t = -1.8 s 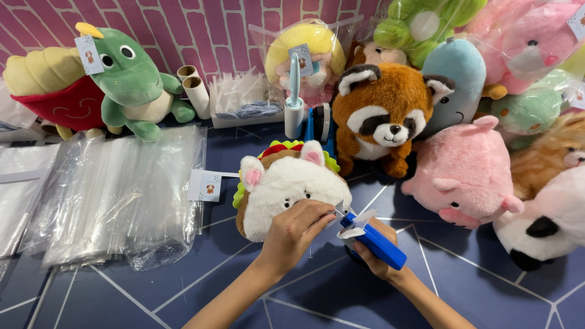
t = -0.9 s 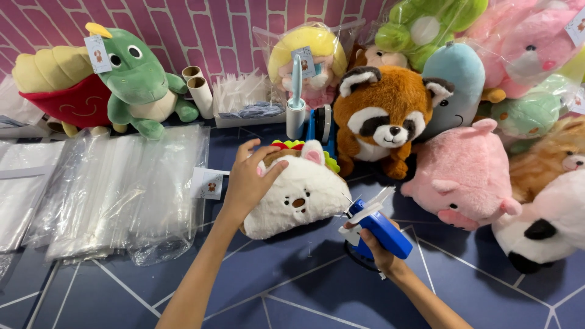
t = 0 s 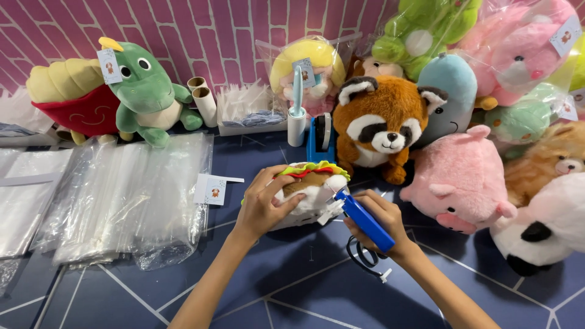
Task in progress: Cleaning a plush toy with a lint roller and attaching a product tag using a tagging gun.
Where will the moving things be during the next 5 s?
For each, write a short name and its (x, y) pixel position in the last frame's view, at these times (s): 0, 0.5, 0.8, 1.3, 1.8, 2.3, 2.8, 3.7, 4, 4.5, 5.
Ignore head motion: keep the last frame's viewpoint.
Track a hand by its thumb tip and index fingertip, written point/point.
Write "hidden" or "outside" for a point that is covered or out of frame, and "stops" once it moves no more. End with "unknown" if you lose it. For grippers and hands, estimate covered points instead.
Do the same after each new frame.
blue tagging gun: (364, 221) (344, 229) (341, 227) (338, 225) (333, 223) (328, 222) (323, 218) (321, 217) (319, 215) stops
right hand: (344, 217)/(349, 209) (325, 226)/(335, 208) (321, 228)/(330, 207) (323, 223)/(330, 207) (323, 213)/(326, 207) (327, 208)/(326, 204) (325, 202)/(324, 199) (324, 200)/(323, 197) (322, 199)/(321, 195) (321, 196)/(324, 199) (322, 194)/(327, 202)

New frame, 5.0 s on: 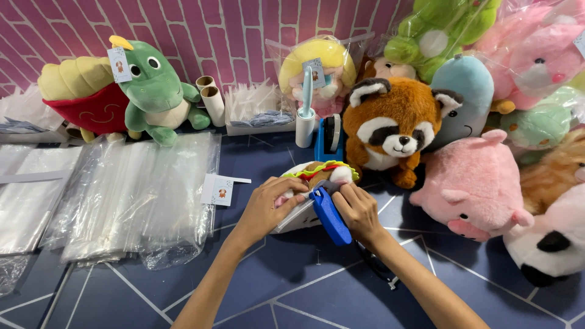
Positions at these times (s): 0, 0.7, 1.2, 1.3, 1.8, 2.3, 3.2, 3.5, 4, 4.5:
blue tagging gun: (330, 216) (333, 219) (334, 223) (333, 223) (333, 221) (336, 224) (355, 255) (396, 233) (429, 241) (421, 253)
left hand: (305, 197)/(309, 191) (307, 193)/(309, 191) (309, 196)/(310, 194) (308, 196)/(310, 194) (309, 196)/(308, 194) (307, 196)/(308, 193) (296, 182)/(300, 179) (306, 187)/(304, 184) (308, 176)/(309, 177) (295, 180)/(303, 180)
right hand: (331, 199)/(336, 206) (332, 200)/(337, 210) (332, 204)/(336, 211) (331, 204)/(336, 210) (330, 202)/(334, 209) (336, 207)/(334, 207) (352, 236)/(351, 233) (376, 226)/(386, 219) (402, 219)/(412, 227) (420, 224)/(436, 227)

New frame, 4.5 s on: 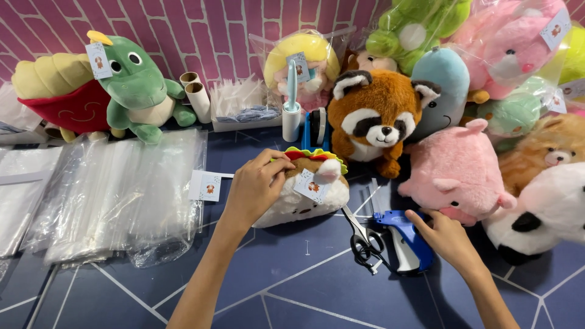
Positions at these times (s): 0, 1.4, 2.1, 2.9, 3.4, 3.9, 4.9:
light blue product tag with bear picture: (312, 186) (294, 196) (302, 184) (299, 192) (292, 187) stops
left hand: (281, 171)/(289, 171) (295, 180)/(294, 169) (297, 190)/(295, 175) (290, 191)/(288, 180) (277, 182)/(276, 158) (273, 173)/(272, 158) (275, 180)/(276, 158)
right hand: (404, 211)/(420, 214) (307, 198)/(308, 197) (303, 196)/(304, 172) (317, 186)/(318, 169) (327, 170)/(329, 162) (324, 173)/(335, 152) (343, 213)/(340, 209)

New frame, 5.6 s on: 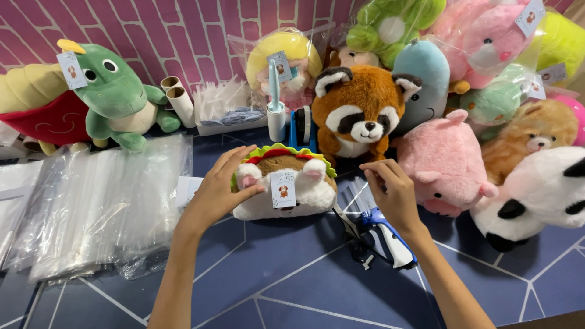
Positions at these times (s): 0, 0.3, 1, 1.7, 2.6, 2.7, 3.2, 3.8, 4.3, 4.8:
white taco-shaped plush toy: (283, 185) (283, 186) (279, 185) (267, 185) (278, 186) stops
light blue product tag with white strip: (188, 191) (188, 191) (188, 191) (188, 191) (188, 191) (188, 191) (198, 205) (210, 200) stops
clear plastic bag: hidden hidden hidden hidden hidden hidden (153, 199) (140, 182) (142, 170) (275, 151)
left hand: (264, 190)/(257, 147) (262, 187)/(253, 144) (250, 178)/(248, 166) (231, 166)/(228, 162) (194, 160)/(195, 150) (160, 166)/(159, 160) (137, 224)/(127, 214) (111, 212)/(115, 202) (182, 229)/(171, 190) (264, 204)/(254, 151)
right hand: (366, 170)/(358, 167) (308, 192)/(321, 150) (313, 175)/(317, 164) (297, 161)/(299, 157) (316, 163)/(314, 134) (311, 166)/(306, 146) (189, 266)/(177, 233) (168, 241)/(178, 204) (207, 233)/(227, 234) (337, 184)/(334, 178)

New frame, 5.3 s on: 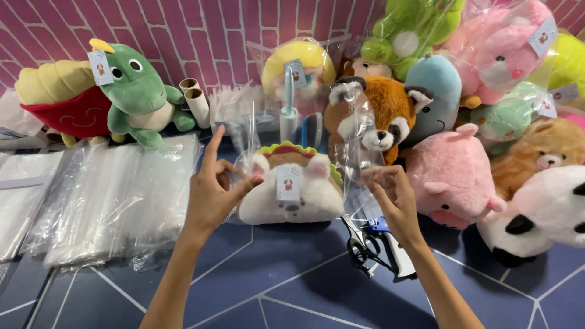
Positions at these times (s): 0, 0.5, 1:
clear plastic bag: (297, 155) (273, 259) (273, 223)
left hand: (261, 180)/(219, 128) (257, 181)/(250, 155) (233, 165)/(230, 162)
right hand: (368, 182)/(371, 181) (340, 211)/(317, 205) (345, 170)/(339, 166)

